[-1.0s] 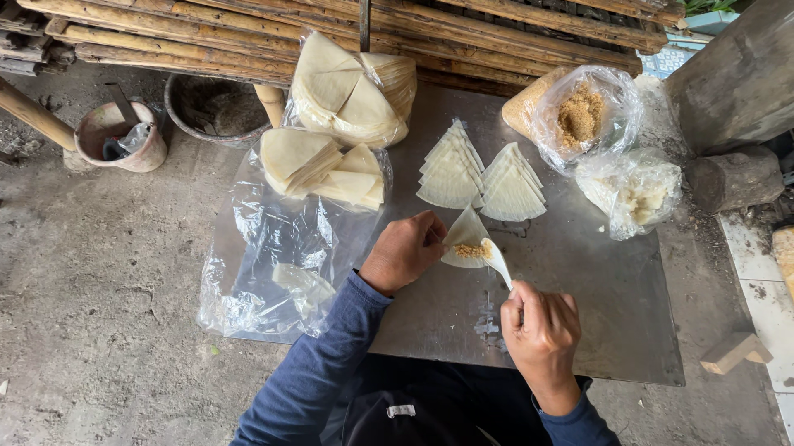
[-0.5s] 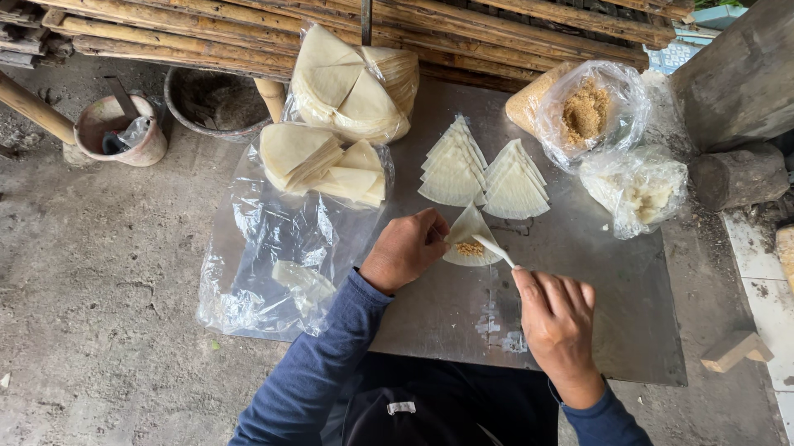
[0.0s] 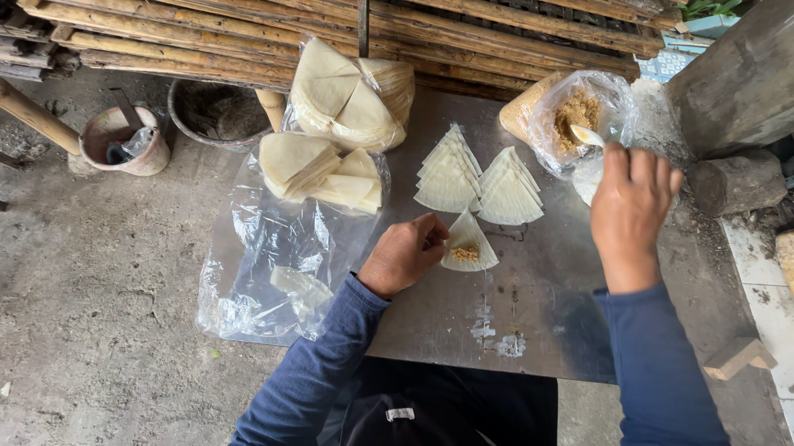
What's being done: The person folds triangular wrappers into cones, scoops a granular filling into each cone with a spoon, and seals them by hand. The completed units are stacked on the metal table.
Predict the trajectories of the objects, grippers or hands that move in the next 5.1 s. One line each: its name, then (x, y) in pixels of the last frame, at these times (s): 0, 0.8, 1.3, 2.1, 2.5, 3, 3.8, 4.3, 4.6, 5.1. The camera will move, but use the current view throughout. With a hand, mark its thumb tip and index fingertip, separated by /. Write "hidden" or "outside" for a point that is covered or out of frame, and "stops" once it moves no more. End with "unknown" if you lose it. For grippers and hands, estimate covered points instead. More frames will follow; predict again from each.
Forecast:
white plastic spoon: (593, 139) (574, 133) stops
triangular wrapper with filling: (466, 247) (465, 243) (465, 240) (462, 238) (464, 235) (464, 233) (463, 236) (464, 230) stops
left hand: (442, 249)/(440, 236) (449, 242)/(448, 232) (454, 248)/(455, 235) (453, 254)/(457, 244) (460, 262)/(458, 248) (456, 262)/(458, 243) (456, 243)/(451, 226) (459, 252)/(454, 239) (454, 249)/(453, 241) (457, 244)/(453, 237)
right hand: (611, 157)/(612, 155) (493, 262)/(489, 253) (483, 260)/(479, 247) (473, 264)/(467, 250) (474, 263)/(469, 250) (474, 255)/(469, 244) (472, 248)/(472, 238) (466, 255)/(467, 247) (466, 259)/(470, 247) (466, 252)/(467, 243)

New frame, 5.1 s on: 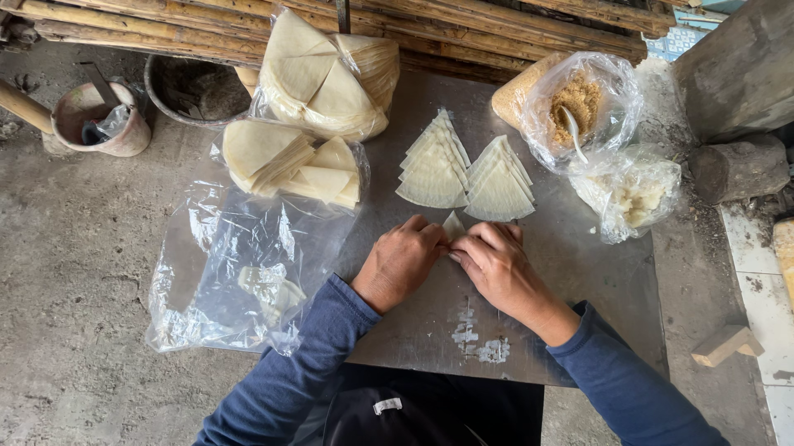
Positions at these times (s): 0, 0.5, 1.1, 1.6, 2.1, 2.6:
left hand: (443, 251)/(439, 242) (444, 243)/(441, 236) (446, 241)/(439, 233) (451, 238)/(443, 232) (442, 230)/(442, 219) (445, 247)/(441, 240)
right hand: (453, 259)/(454, 249) (454, 255)/(455, 246) (457, 248)/(460, 239) (463, 241)/(463, 232) (461, 240)/(459, 227) (454, 255)/(455, 245)

